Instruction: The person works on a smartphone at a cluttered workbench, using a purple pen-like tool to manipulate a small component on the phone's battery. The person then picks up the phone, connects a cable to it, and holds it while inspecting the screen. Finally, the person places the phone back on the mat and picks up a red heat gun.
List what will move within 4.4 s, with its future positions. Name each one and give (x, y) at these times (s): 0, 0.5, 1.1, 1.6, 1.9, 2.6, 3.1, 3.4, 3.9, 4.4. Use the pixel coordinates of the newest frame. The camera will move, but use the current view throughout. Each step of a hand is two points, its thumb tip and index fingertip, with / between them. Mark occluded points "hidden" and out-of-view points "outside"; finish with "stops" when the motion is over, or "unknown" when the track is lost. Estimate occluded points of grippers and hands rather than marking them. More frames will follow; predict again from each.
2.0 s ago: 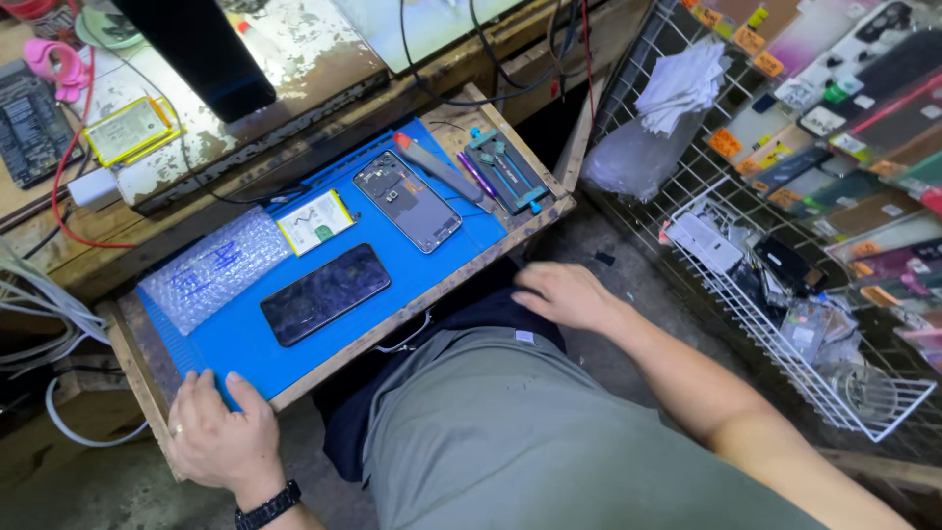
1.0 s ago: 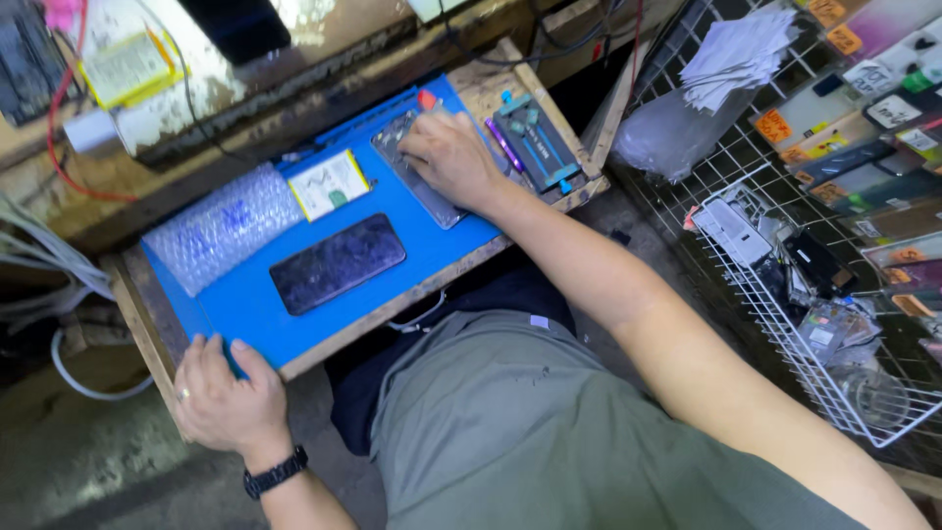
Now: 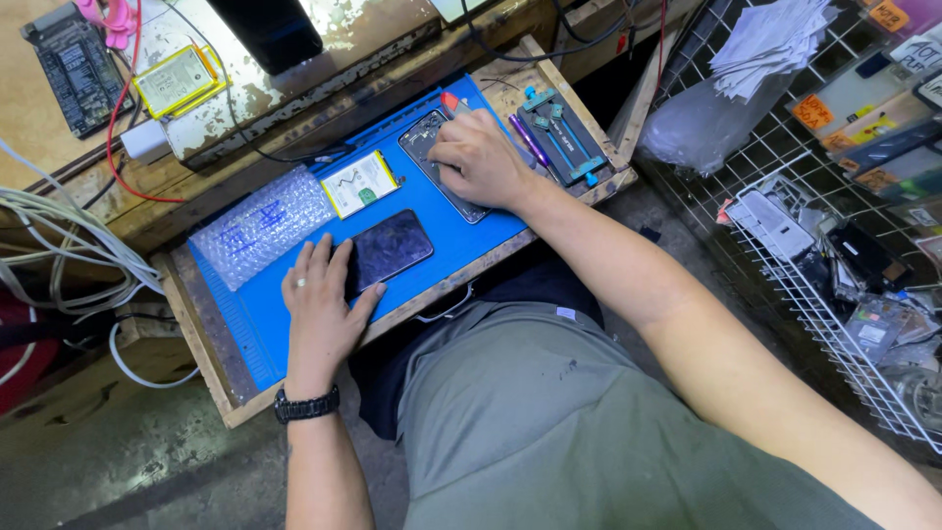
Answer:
bubble wrap pouch with blue writing: (263, 227) (263, 227) (263, 227) (268, 236) (237, 229) (240, 238) (245, 235) (233, 242) stops
left hand: (380, 288)/(345, 243) (379, 292)/(349, 252) (367, 272)/(331, 240) (300, 247)/(267, 221) (262, 249)/(244, 227) (269, 255)/(234, 229) (284, 245)/(241, 215) (282, 245)/(237, 219) (336, 227)/(313, 201) (386, 283)/(360, 239)
right hand: (442, 166)/(434, 163) (401, 171)/(399, 164) (358, 190)/(368, 183) (365, 190)/(381, 186) (367, 177)/(385, 175) (379, 161)/(392, 162) (383, 157)/(397, 155) (380, 160)/(394, 161) (393, 114)/(400, 112) (414, 119)/(412, 107)

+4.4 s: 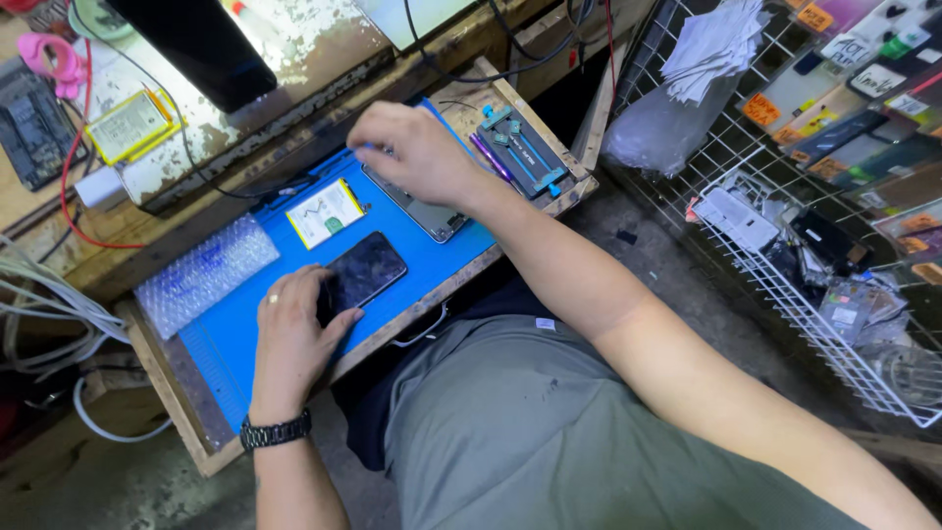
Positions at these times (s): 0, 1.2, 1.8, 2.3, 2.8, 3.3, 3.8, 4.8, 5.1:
purple pen-like tool: (492, 159) (492, 159) (492, 159) (492, 159) hidden hidden hidden (363, 156) (356, 155)
left hand: (357, 312)/(327, 271) (333, 253)/(300, 206) (320, 262)/(286, 229) (322, 264)/(289, 238) (312, 272)/(283, 249) (322, 260)/(294, 235) (318, 262)/(293, 240) (320, 259)/(301, 242) (317, 265)/(295, 250)
right hand: (370, 149)/(367, 138) (363, 234)/(326, 193) (358, 199)/(355, 161) (387, 157)/(385, 146) (471, 141)/(472, 143) (473, 136)/(472, 138) (484, 174)/(478, 165) (358, 138)/(352, 121) (322, 165)/(308, 136)

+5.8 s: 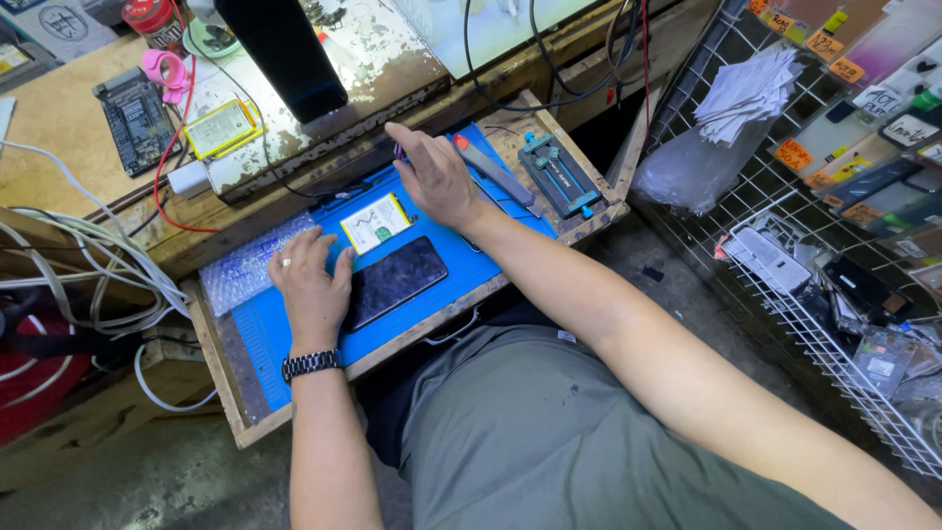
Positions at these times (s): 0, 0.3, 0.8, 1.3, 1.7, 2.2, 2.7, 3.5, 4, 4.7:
purple pen-like tool: (399, 152) (401, 163) (399, 164) (399, 156) (410, 157) (380, 179) (355, 200) (370, 186) (367, 201) (372, 189)
left hand: (352, 253)/(335, 241) (353, 257)/(337, 245) (353, 260)/(340, 247) (371, 248)/(353, 227) (374, 254)/(352, 230) (370, 244)/(355, 224) (370, 256)/(349, 230) (371, 246)/(354, 220) (373, 246)/(359, 225) (367, 243)/(351, 215)
right hand: (400, 168)/(388, 126) (401, 177)/(387, 133) (400, 180)/(387, 134) (401, 174)/(388, 126) (407, 170)/(398, 126) (392, 219)/(385, 202) (374, 222)/(383, 225) (388, 210)/(390, 212) (384, 221)/(387, 223) (394, 239)/(391, 220)

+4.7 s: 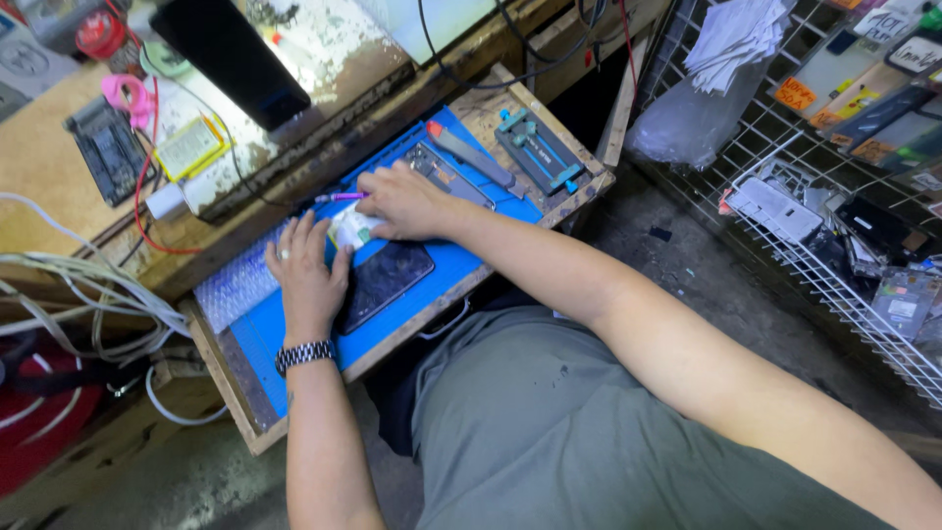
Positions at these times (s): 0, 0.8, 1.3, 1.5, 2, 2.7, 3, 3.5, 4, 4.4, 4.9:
purple pen-like tool: (344, 196) (360, 145) (358, 149) (370, 159) (367, 148) (331, 120) (336, 95) (300, 75) (305, 116) hidden hidden
left hand: (350, 250)/(329, 225) (322, 249)/(284, 225) (312, 253)/(291, 242) (324, 258)/(313, 250) (404, 305)/(372, 263) (345, 206)/(331, 197) (320, 196)/(312, 191) (332, 193)/(328, 188) (307, 187)/(307, 191) (302, 183)/(299, 184) (309, 190)/(299, 188)
right hand: (376, 242)/(370, 223) (383, 170)/(347, 155) (374, 165)/(358, 134) (371, 166)/(369, 154) (365, 167)/(364, 149) (339, 146)/(334, 124) (345, 127)/(336, 81) (327, 125)/(318, 98) (334, 174)/(313, 164) (342, 191)/(327, 184) (339, 194)/(326, 189)

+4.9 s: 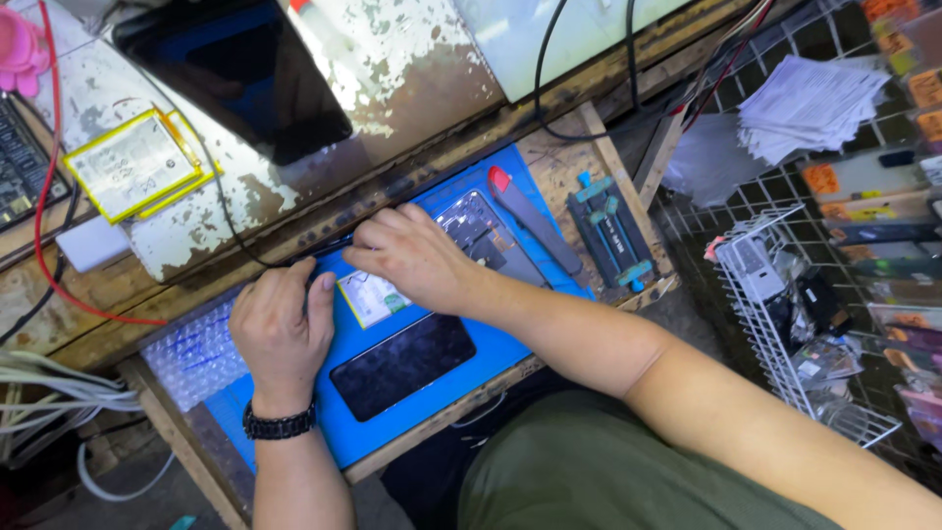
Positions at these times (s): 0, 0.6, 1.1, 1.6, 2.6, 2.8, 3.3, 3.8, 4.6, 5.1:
left hand: (330, 271)/(313, 264) (327, 264)/(321, 258) (340, 288)/(332, 282) (349, 274)/(335, 272) (342, 284)/(329, 281) (340, 281)/(328, 278) (339, 306)/(332, 302) (346, 312)/(340, 306) (357, 303)/(350, 300) (356, 309)/(348, 308)
right hand: (369, 273)/(348, 259) (367, 268)/(348, 257) (393, 259)/(391, 262) (390, 248)/(394, 252) (389, 248)/(389, 250) (386, 249)/(388, 251) (380, 278)/(382, 276) (373, 303)/(379, 304) (372, 294)/(374, 293) (372, 301)/(384, 301)

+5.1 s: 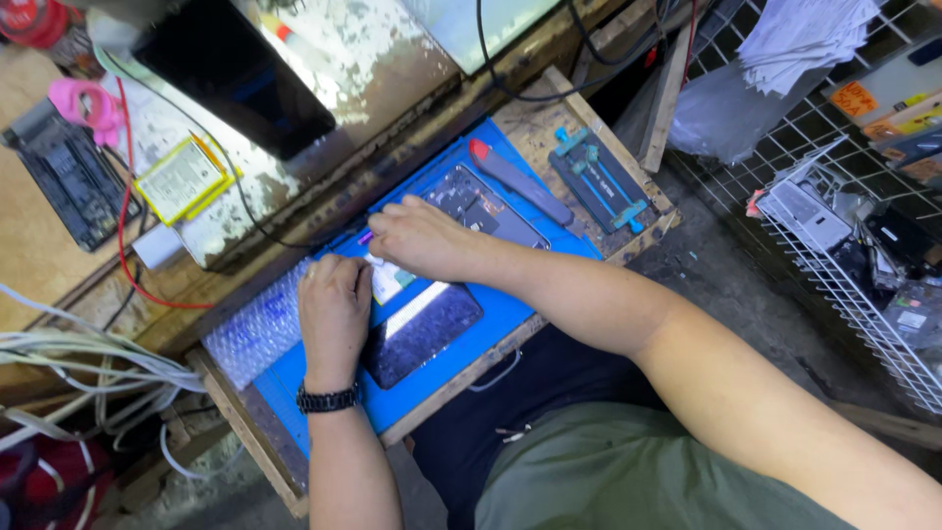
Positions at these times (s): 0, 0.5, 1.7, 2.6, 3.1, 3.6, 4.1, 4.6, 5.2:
left hand: (370, 269)/(364, 268) (363, 265)/(360, 247) (364, 258)/(359, 247) (349, 253)/(348, 234) (351, 256)/(348, 238) (351, 254)/(345, 235) (357, 257)/(349, 249) (345, 257)/(343, 252) (350, 255)/(355, 252)
right hand: (384, 261)/(395, 261) (375, 256)/(384, 252) (370, 257)/(374, 248) (368, 236)/(366, 230) (366, 241)/(365, 234) (367, 241)/(368, 236) (365, 245)/(367, 245) (364, 241)/(350, 232) (361, 250)/(359, 247)

